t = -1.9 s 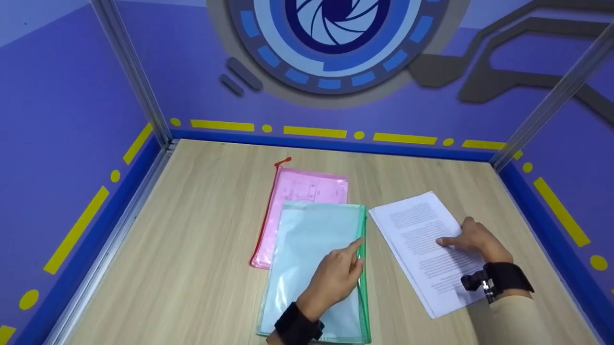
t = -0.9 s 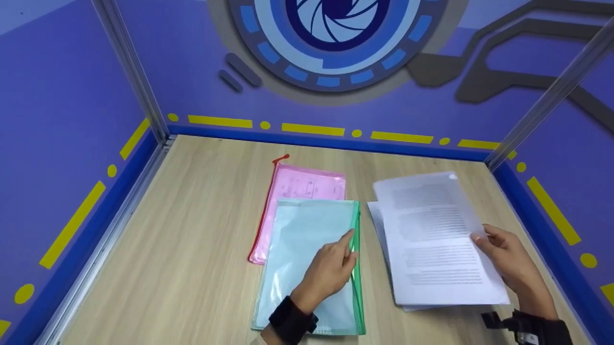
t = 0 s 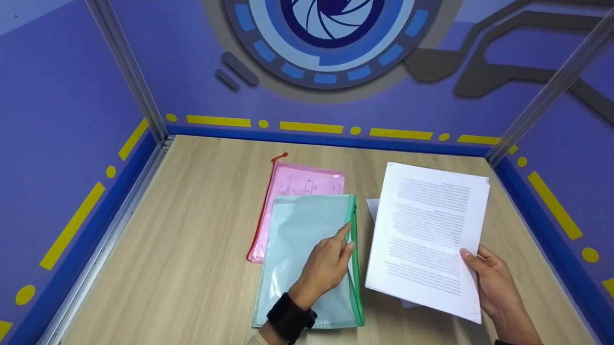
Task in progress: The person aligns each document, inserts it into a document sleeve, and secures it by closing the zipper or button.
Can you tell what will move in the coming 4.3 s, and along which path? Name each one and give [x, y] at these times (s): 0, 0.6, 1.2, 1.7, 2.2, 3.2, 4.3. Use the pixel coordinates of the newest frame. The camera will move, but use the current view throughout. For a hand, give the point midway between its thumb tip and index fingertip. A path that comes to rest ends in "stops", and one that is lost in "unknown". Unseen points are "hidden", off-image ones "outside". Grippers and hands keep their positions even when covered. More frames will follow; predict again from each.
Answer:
green translucent zipper sleeve: [310, 261] [310, 259] [310, 258] [309, 259] [308, 266] [314, 265] [320, 268]
white document with printed text: [428, 238] [406, 257] [403, 260] [397, 265] [391, 265] [375, 265] [337, 267]
left hand: [355, 235] [356, 233] [355, 233] [354, 234] [362, 245] [367, 250] [376, 254]
right hand: [461, 247] [442, 260] [440, 267] [428, 272] [424, 268] [409, 269] [367, 264]

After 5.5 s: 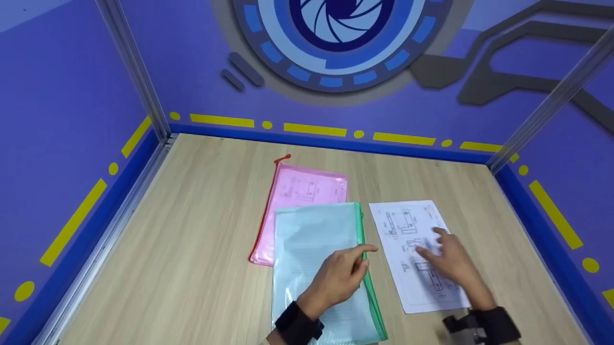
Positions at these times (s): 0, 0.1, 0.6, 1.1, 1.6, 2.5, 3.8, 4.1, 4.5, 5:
white sheet with technical drawings: [420, 253] [420, 253] [413, 254] [408, 266] [423, 264] [409, 269] [401, 272] [391, 269] [383, 267] [384, 268]
left hand: [377, 257] [376, 257] [375, 258] [375, 257] [370, 250] [366, 244] [371, 258] [368, 256] [372, 258] [372, 261]
right hand: [428, 241] [444, 242] [450, 253] [444, 253] [464, 248] [446, 259] [430, 262] [421, 263] [411, 261] [413, 254]

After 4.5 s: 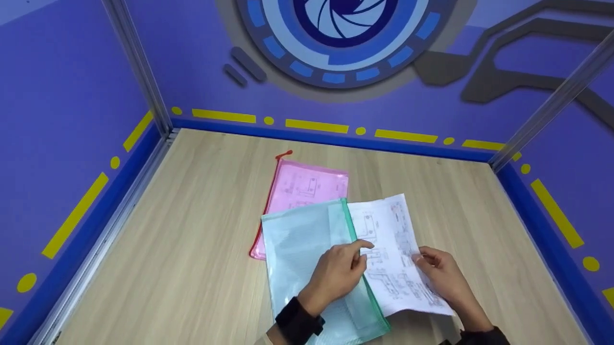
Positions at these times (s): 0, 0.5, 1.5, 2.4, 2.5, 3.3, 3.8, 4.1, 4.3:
green translucent zipper sleeve: [318, 273] [319, 275] [321, 276] [325, 276] [325, 277] [327, 257] [364, 252] [369, 252] [373, 251]
white sheet with technical drawings: [386, 261] [387, 264] [366, 267] [327, 275] [327, 276] hidden hidden hidden hidden
left hand: [372, 254] [373, 257] [375, 256] [381, 258] [381, 258] [352, 218] [318, 204] [328, 234] [339, 233]
right hand: [411, 258] [413, 251] [389, 260] [357, 272] [357, 272] [381, 249] [421, 249] [431, 244] [426, 229]

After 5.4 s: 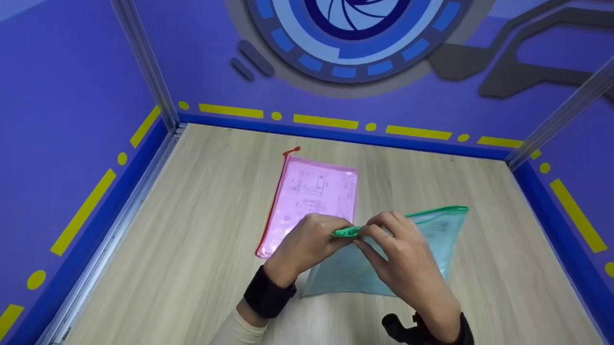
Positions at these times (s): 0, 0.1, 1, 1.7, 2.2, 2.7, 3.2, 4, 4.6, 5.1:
green translucent zipper sleeve: [389, 256] [390, 257] [398, 267] [391, 265] [391, 264] [385, 265] [387, 266] [389, 267] [391, 266] [396, 244]
right hand: [360, 245] [360, 244] [367, 241] [346, 244] [352, 239] [368, 239] [350, 243] [377, 228] [383, 227] [379, 235]

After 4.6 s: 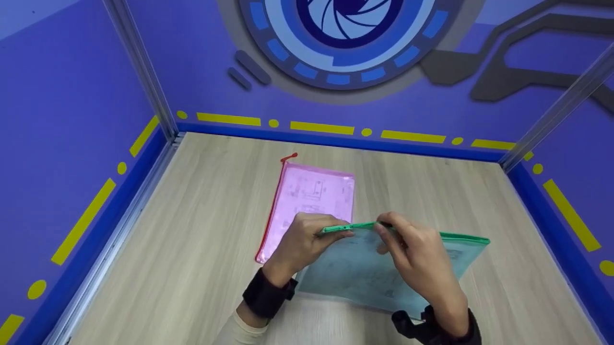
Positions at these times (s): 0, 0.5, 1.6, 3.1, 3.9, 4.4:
green translucent zipper sleeve: [387, 267] [391, 246] [389, 245] [383, 243] [379, 242] [371, 240]
left hand: [355, 236] [350, 238] [345, 237] [340, 232] [336, 226] [330, 220]
right hand: [378, 229] [374, 237] [383, 230] [394, 226] stops

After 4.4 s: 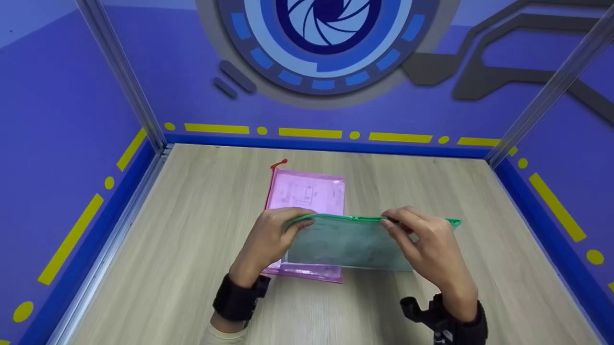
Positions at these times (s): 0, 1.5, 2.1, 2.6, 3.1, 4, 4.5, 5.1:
green translucent zipper sleeve: [360, 242] [348, 240] [345, 239] [341, 237] [339, 236] stops
left hand: [318, 225] [307, 220] [305, 218] [300, 215] [297, 215] stops
right hand: [386, 225] [393, 221] [396, 219] [400, 216] [405, 213] [416, 210] [423, 209] [428, 206]

